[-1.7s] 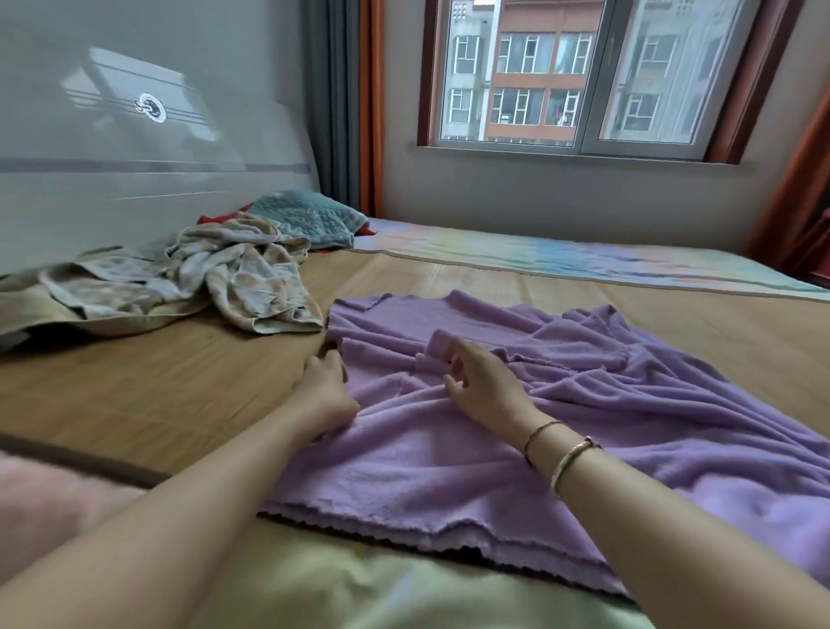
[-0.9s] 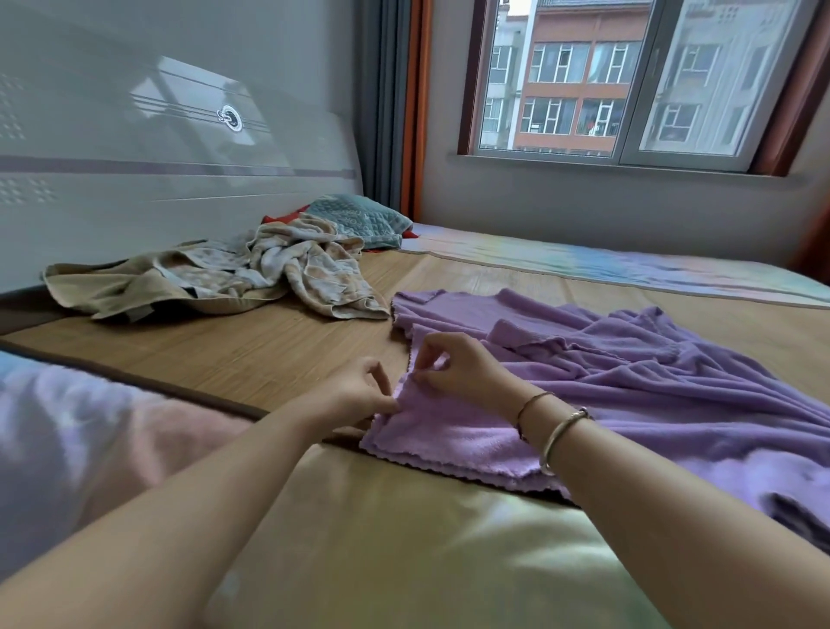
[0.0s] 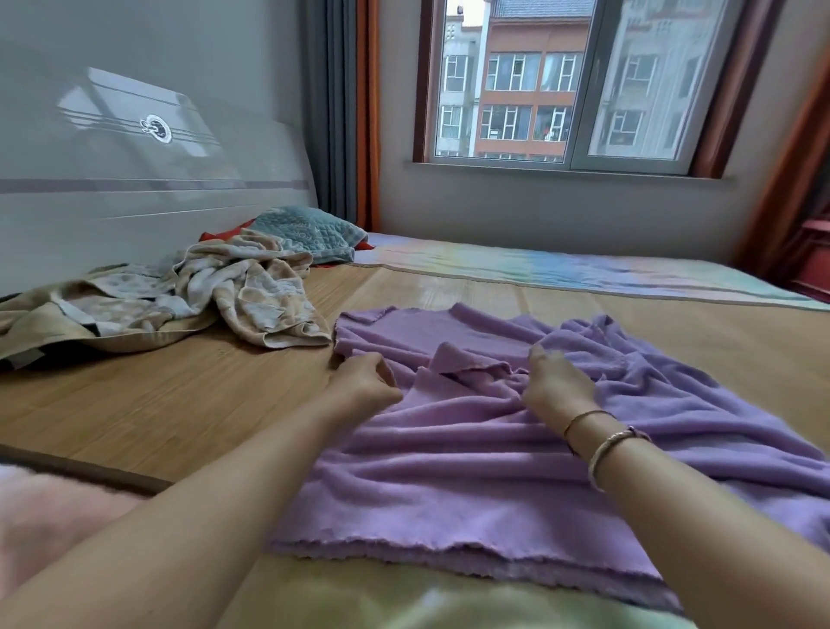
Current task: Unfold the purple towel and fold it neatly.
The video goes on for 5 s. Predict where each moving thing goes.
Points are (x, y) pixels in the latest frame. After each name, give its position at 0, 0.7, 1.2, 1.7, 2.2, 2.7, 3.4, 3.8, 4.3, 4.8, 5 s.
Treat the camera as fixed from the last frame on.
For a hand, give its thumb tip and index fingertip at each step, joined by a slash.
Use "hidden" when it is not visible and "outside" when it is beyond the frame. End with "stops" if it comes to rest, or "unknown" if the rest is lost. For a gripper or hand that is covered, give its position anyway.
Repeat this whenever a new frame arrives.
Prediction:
purple towel: (519, 434) (527, 405) (487, 382) (465, 338) (473, 343) (450, 357) (492, 369) (518, 408) (539, 425) (524, 424) (485, 408)
left hand: (400, 391)/(393, 383) (503, 359)/(488, 370) (423, 323)/(415, 333) (369, 319)/(371, 315) (393, 300)/(391, 299) (404, 292)/(408, 293) (437, 301)/(425, 290) (483, 318)/(472, 319) (445, 346)/(446, 338) (453, 323)/(448, 324) (417, 315)/(421, 318)
right hand: (518, 375)/(529, 359) (559, 385)/(565, 391) (481, 297)/(478, 292) (403, 329)/(392, 327) (405, 325)/(411, 323) (404, 304)/(419, 304) (469, 273)/(464, 264) (530, 251)/(505, 248) (519, 332)/(517, 300) (551, 300)/(542, 292) (515, 302)/(512, 299)

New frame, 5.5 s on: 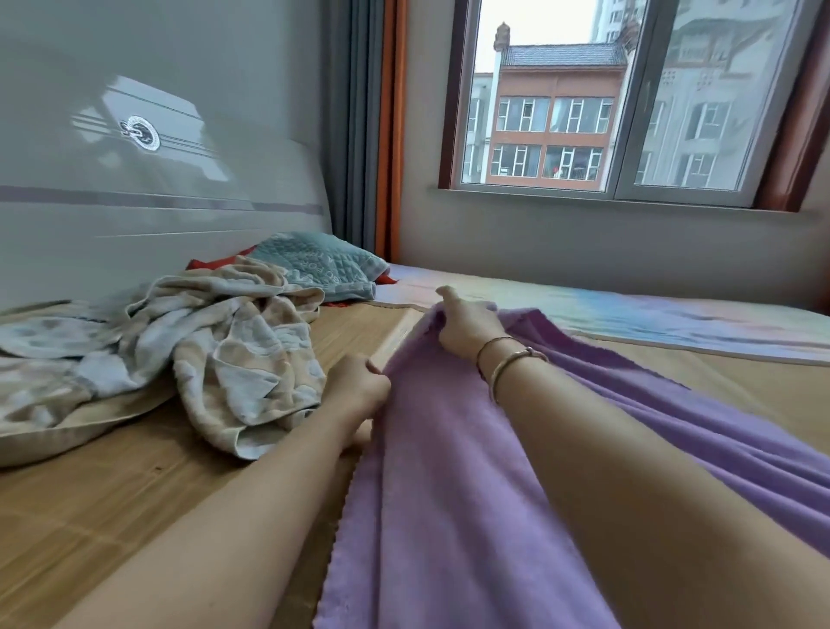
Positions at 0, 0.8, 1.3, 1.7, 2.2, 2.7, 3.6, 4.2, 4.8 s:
purple towel: (486, 460) (636, 567) outside outside outside outside outside outside outside
left hand: (378, 388)/(385, 388) (375, 580)/(340, 604) outside/(249, 574) unknown
right hand: (450, 326)/(441, 291) (446, 513)/(423, 496) outside/(555, 595) unknown

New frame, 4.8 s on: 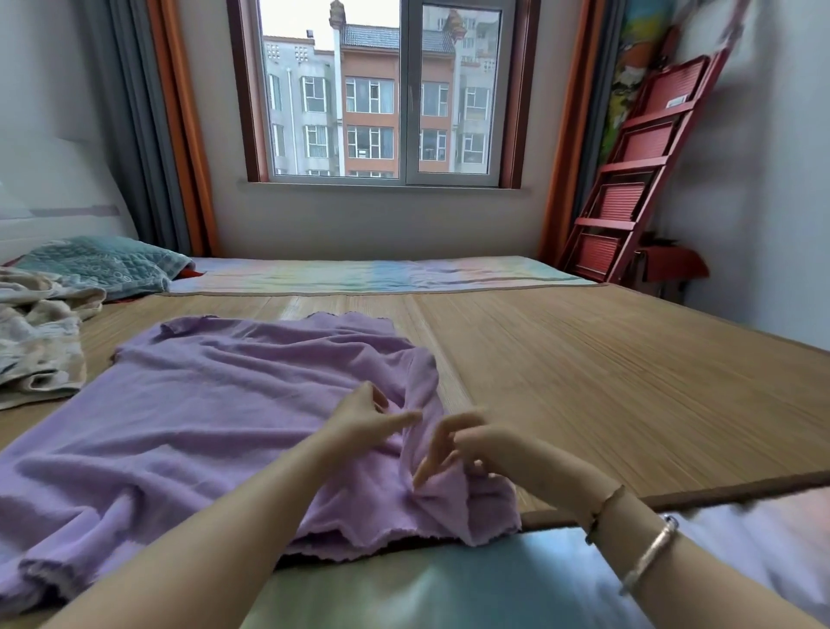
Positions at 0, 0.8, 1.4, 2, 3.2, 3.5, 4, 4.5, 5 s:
purple towel: (246, 421) (265, 419) (300, 401) (309, 403) (324, 410) (341, 411) (326, 421) (315, 421) (299, 379)
left hand: (420, 412)/(392, 413) (351, 392)/(325, 369) (364, 391)/(330, 369) (373, 393)/(323, 375) (436, 413)/(418, 422) (447, 417)/(431, 416) (488, 448)/(467, 434) (404, 401)/(401, 409) (362, 356)/(355, 364)
right hand: (452, 459)/(427, 468) (423, 376)/(412, 377) (473, 349)/(487, 367) (515, 368)/(529, 404) (496, 383)/(498, 392) (545, 373)/(553, 402) (590, 438)/(567, 418) (540, 409)/(529, 403) (408, 349)/(413, 350)

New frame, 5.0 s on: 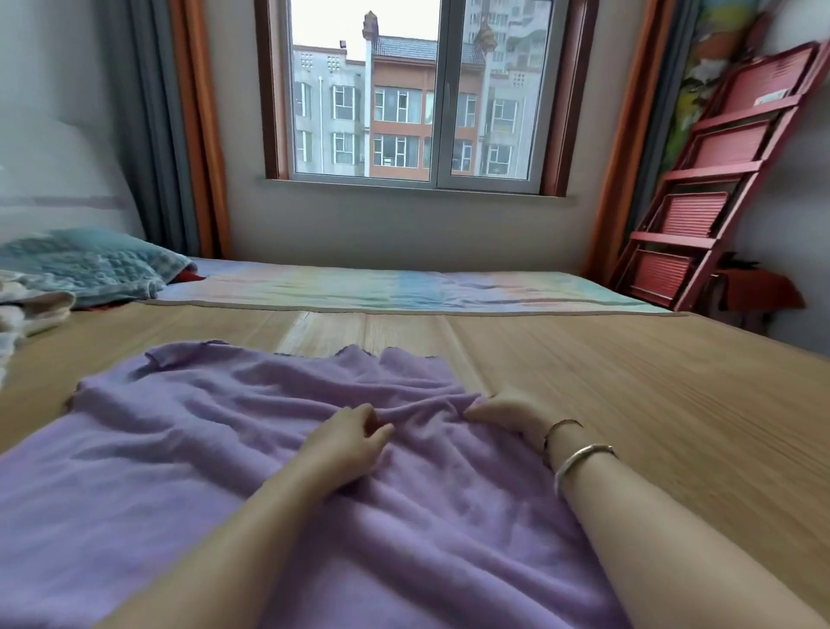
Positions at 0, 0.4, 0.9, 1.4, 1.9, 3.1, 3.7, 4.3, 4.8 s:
purple towel: (292, 454) (206, 467) (195, 462) (274, 442) (325, 424) (348, 455) (362, 449) (389, 444) (397, 421)
left hand: (389, 421)/(377, 431) (314, 358)/(299, 384) (289, 372)/(339, 375) (304, 370)/(294, 353) (312, 380)/(284, 354) (371, 384)/(342, 357) (373, 381)/(344, 357) (423, 393)/(407, 368) (421, 335)/(421, 337)
right hand: (457, 414)/(464, 413) (352, 457)/(354, 476) (336, 377)/(330, 370) (431, 327)/(421, 340) (477, 299)/(473, 296) (414, 387)/(413, 387) (509, 343)/(512, 347) (537, 366)/(541, 372) (485, 354)/(488, 343)

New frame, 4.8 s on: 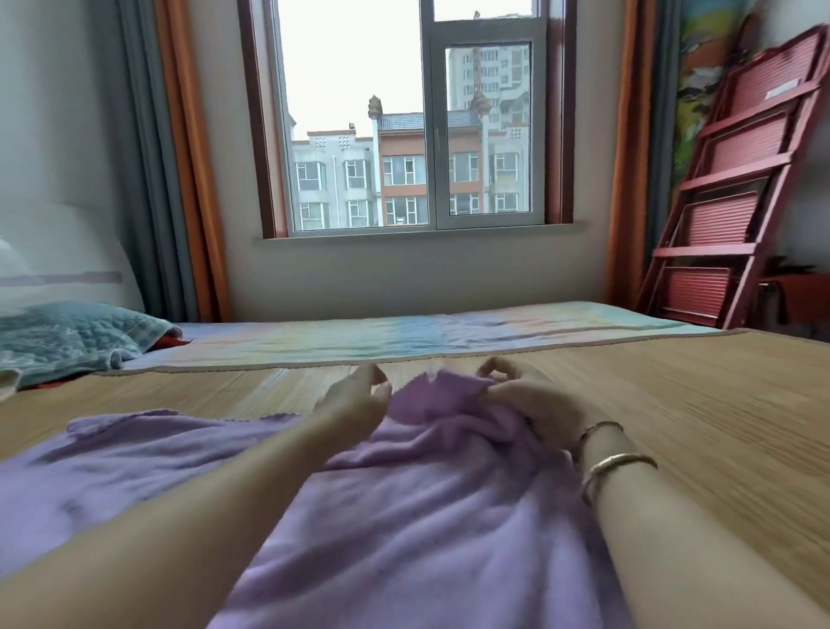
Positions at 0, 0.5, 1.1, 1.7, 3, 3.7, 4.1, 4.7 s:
purple towel: (357, 512) (348, 524) (395, 493) (448, 527) outside outside outside hidden
left hand: (386, 384)/(391, 386) (441, 425)/(439, 412) (463, 303)/(468, 294) (543, 402)/(524, 357) outside (792, 610)/(691, 542) (633, 494)/(625, 483) outside
right hand: (477, 403)/(477, 387) (482, 421)/(479, 403) (490, 405)/(489, 401) (540, 420)/(552, 414) outside outside outside unknown

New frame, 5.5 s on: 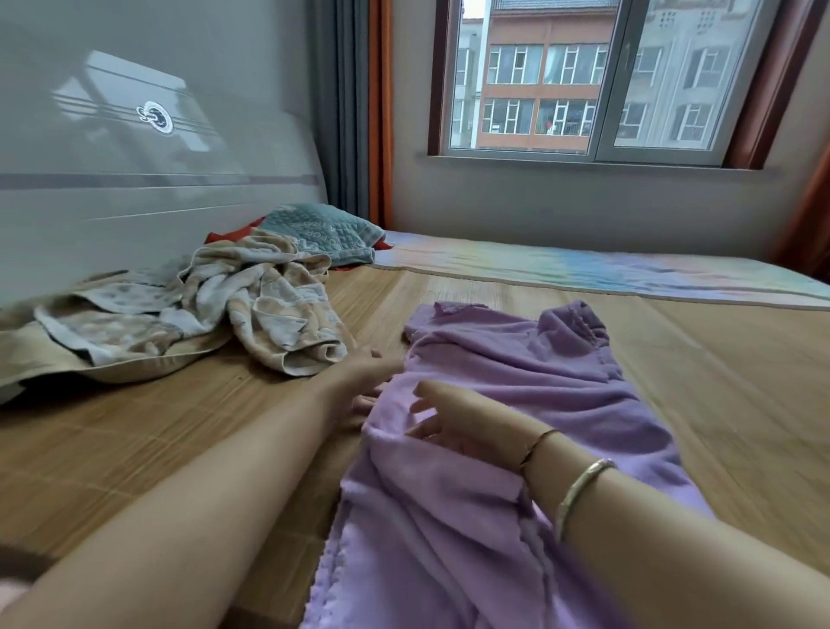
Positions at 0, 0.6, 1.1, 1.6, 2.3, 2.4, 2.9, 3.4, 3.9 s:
purple towel: (512, 415) (514, 504) (564, 537) (547, 562) (537, 515) (534, 508) (448, 452) (520, 449) (706, 541)
left hand: (412, 368)/(399, 369) (380, 560)/(333, 525) (360, 598)/outside (271, 514)/(269, 591) (337, 544)/(288, 524) (343, 522)/(321, 500) (251, 444)/(255, 442) (350, 386)/(345, 371) (475, 458)/(450, 446)
right hand: (411, 391)/(403, 411) (461, 458)/(449, 497) outside outside (676, 534)/(682, 537) (639, 499)/(622, 486) (404, 386)/(384, 357) (508, 389)/(515, 371) (668, 447)/(677, 416)

